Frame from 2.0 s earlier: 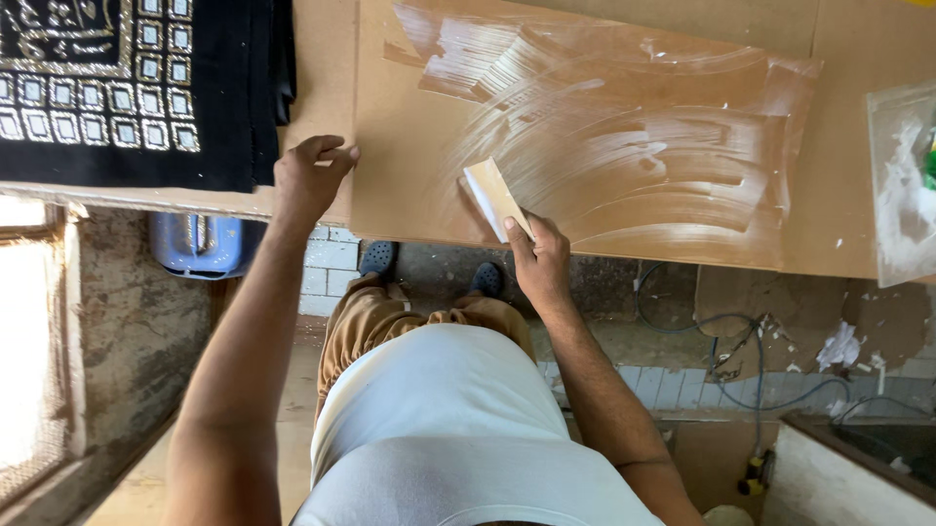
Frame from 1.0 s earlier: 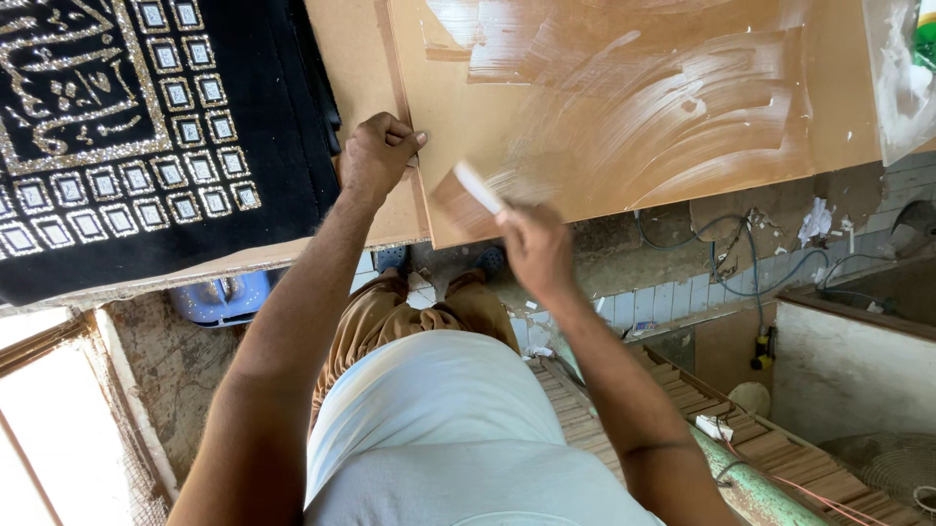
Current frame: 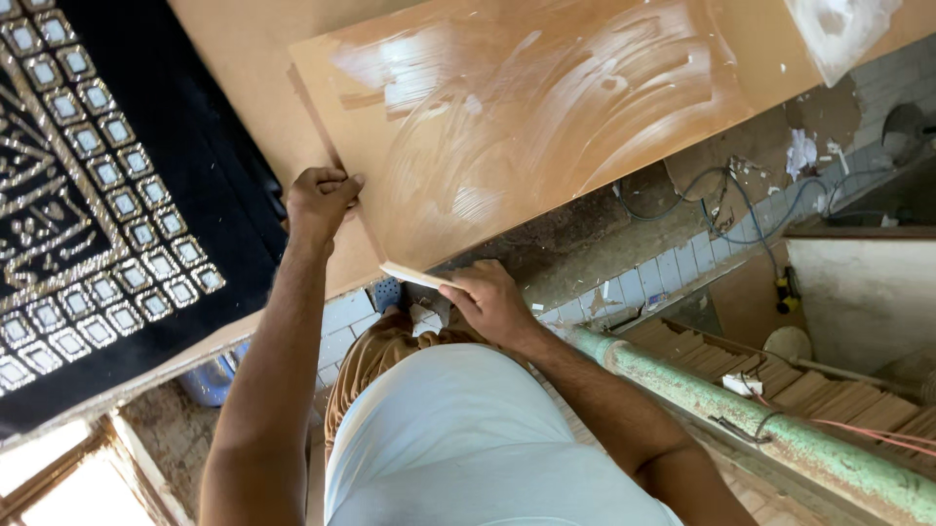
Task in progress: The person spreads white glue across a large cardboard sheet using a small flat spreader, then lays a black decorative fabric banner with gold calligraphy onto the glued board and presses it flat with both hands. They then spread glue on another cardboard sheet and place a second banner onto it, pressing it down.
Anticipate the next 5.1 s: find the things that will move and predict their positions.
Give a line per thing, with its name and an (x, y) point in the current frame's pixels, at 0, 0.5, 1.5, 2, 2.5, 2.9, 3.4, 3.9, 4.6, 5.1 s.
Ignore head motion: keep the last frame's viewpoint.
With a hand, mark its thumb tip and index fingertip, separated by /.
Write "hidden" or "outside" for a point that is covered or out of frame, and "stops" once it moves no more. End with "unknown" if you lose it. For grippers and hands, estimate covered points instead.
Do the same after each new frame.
large glue-coated cardboard sheet: (526, 117) (506, 110) (437, 105) (399, 54) outside (476, 43) (496, 83) (513, 93) (525, 93) (530, 103)
small flat glue spreader: (417, 276) (579, 226) (717, 177) (730, 157) (722, 156) (633, 182) (552, 258) (519, 246) (512, 242) (530, 228)
left hand: (360, 176)/(346, 177) (322, 169)/(316, 177) (221, 179)/(232, 218) (125, 158)/(98, 178) (506, 223)/(506, 220) (430, 180)/(428, 182) (396, 135)/(398, 139) (412, 132)/(413, 136) (424, 129)/(424, 132) (428, 130)/(428, 132)
right hand: (448, 289)/(445, 277) (589, 248)/(580, 241) (725, 196)/(715, 193) (737, 174)/(730, 168) (729, 172)/(722, 166) (645, 203)/(635, 199) (576, 270)/(563, 256) (544, 268)/(536, 253) (546, 251)/(537, 239) (556, 251)/(546, 238)

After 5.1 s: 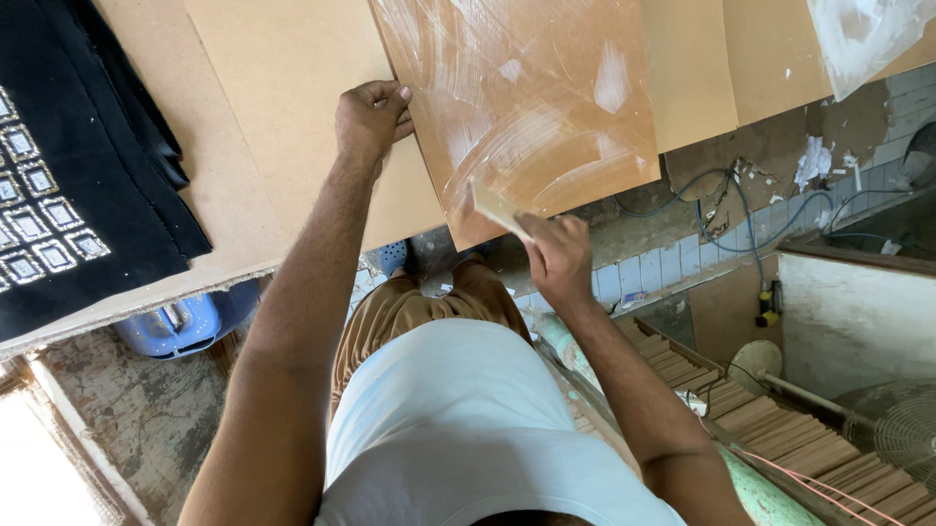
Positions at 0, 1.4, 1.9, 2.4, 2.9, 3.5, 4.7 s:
large glue-coated cardboard sheet: (519, 73) (481, 73) (562, 51) (612, 110) (486, 94) (460, 77) (461, 80)
small flat glue spreader: (502, 212) (625, 201) (732, 216) (802, 228) (742, 110) (703, 82) hidden
left hand: (406, 89)/(408, 92) (342, 92)/(341, 97) (494, 172)/(494, 177) (419, 192)/(337, 117) (289, 285)/(235, 274) (249, 296)/(198, 283) (115, 293)/(75, 302)
right hand: (526, 241)/(516, 225) (640, 204)/(621, 198) (707, 241)/(685, 221) (782, 248)/(774, 239) (722, 142)/(713, 133) (676, 114)/(665, 103) (706, 147)/(663, 163)

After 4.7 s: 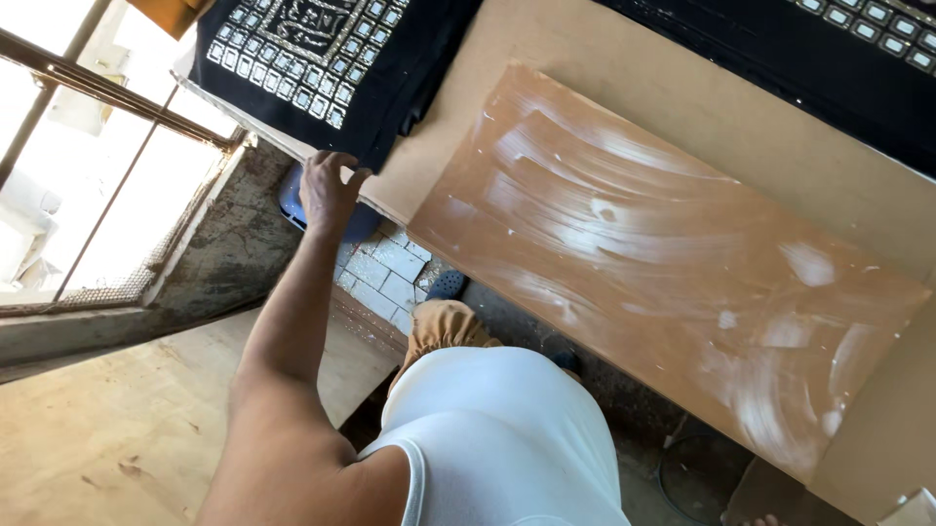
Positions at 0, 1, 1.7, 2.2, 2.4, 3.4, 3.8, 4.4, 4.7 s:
black fabric banner with gold calligraphy: (314, 37) (314, 37) outside (315, 15) (359, 58) (550, 356) (557, 325) (624, 387) (633, 369)
left hand: (368, 174)/(351, 160) (393, 180)/(383, 172) (385, 147)/(377, 154) (472, 270)/(479, 257) (489, 155)/(528, 139) (367, 53)/(373, 41) unknown
right hand: (824, 512)/(768, 483) (685, 394)/(659, 384) (620, 352)/(609, 353) (462, 245)/(510, 219) (533, 293)/(537, 265) outside outside outside outside

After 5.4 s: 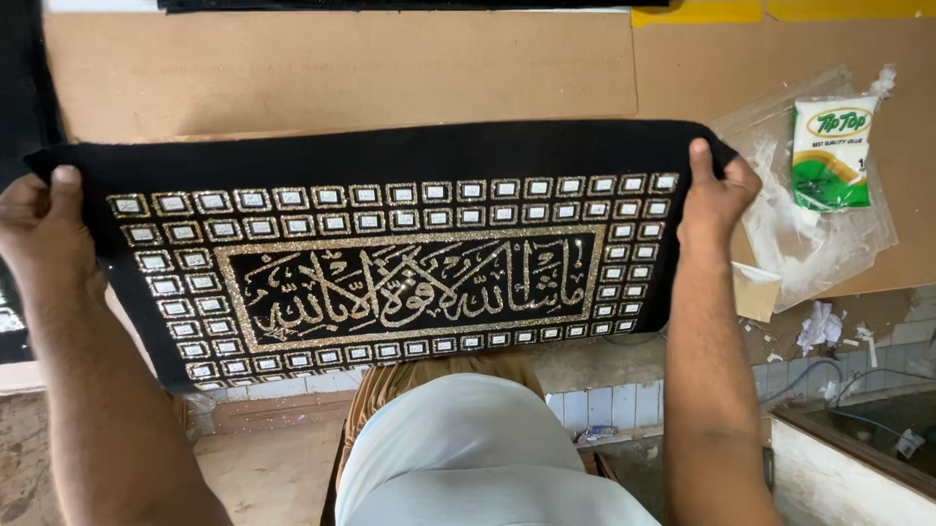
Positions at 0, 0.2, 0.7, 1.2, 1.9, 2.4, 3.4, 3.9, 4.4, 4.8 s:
black fabric banner with gold calligraphy: (414, 281) (411, 262) (409, 258) (413, 253) (420, 241) (420, 244) (416, 242) (418, 229) (415, 216) (412, 213)
left hand: (69, 178)/(74, 184) (127, 158)/(127, 160) (129, 166)/(130, 170) (98, 152)/(96, 150) (75, 145)/(83, 155) (93, 123)/(112, 130) (150, 249)/(148, 248) (152, 256)/(134, 248) (165, 318)/(147, 329) (152, 334)/(145, 338)
right hand: (693, 143)/(696, 149) (647, 126)/(651, 127) (645, 128)/(651, 142) (674, 120)/(678, 135) (694, 98)/(705, 122) (676, 100)/(681, 104) (660, 243)/(659, 254) (656, 255)/(653, 248) (649, 273)/(653, 276) (644, 278)/(654, 285)

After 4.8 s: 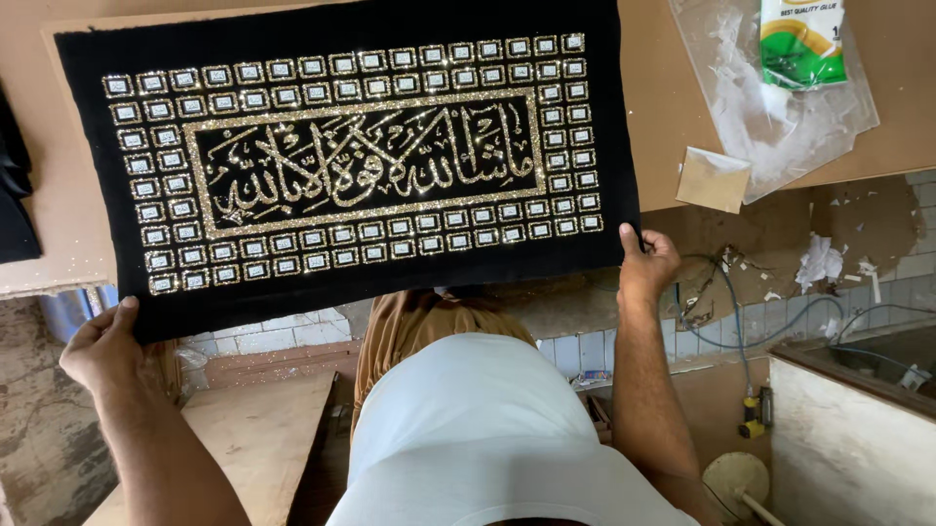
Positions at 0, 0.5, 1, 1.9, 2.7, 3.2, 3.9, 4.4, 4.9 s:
left hand: (132, 300)/(126, 305) (126, 301)/(123, 305) (114, 294)/(133, 295) (124, 284)/(143, 280) (133, 286)/(93, 290) (414, 277)/(398, 223) (418, 291)/(384, 225) (199, 113)/(123, 83) (202, 133)/(130, 101)
right hand: (624, 225)/(635, 232) (622, 224)/(631, 233) (624, 219)/(614, 214) (616, 216)/(605, 207) (599, 225)/(613, 206) (576, 243)/(563, 210) (554, 257)/(577, 198) (549, 75)/(604, 24) (556, 91)/(611, 40)

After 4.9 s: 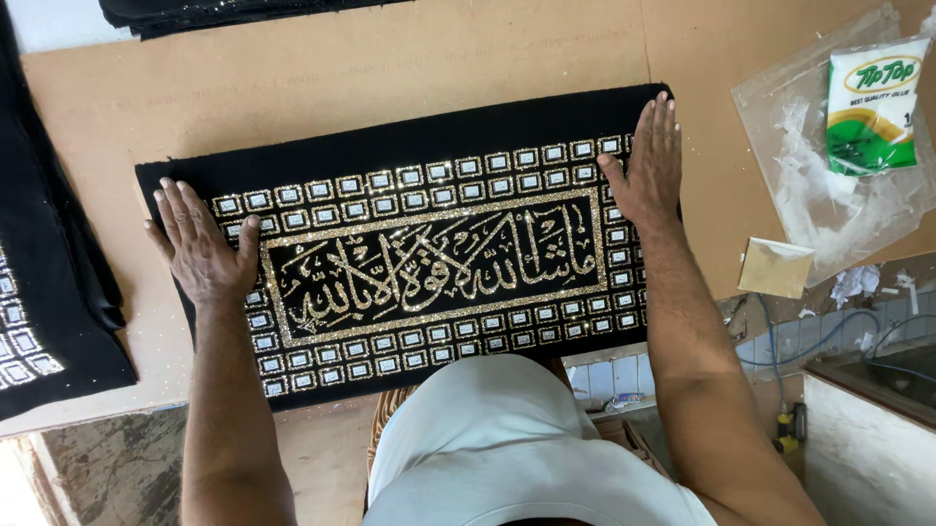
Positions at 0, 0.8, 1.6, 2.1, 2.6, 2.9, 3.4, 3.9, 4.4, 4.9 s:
black fabric banner with gold calligraphy: (436, 266) (436, 266) (436, 266) (439, 263) (425, 260) (410, 247) (404, 270) outside outside outside
left hand: (254, 215)/(181, 182) (261, 206)/(182, 174) (389, 244)/(326, 203) (354, 331)/(280, 295) (322, 326)/(248, 318) (358, 329)/(373, 322) (406, 338)/(398, 323) (335, 144)/(322, 118) outside outside
right hand: (600, 153)/(655, 97) (380, 302)/(389, 219) (541, 239)/(581, 194) (610, 270)/(664, 226) (632, 262)/(669, 238) (648, 274)/(658, 256) (681, 285)/(681, 259) (736, 244)/(697, 203) (683, 326)/(663, 307) (687, 332)/(674, 321)

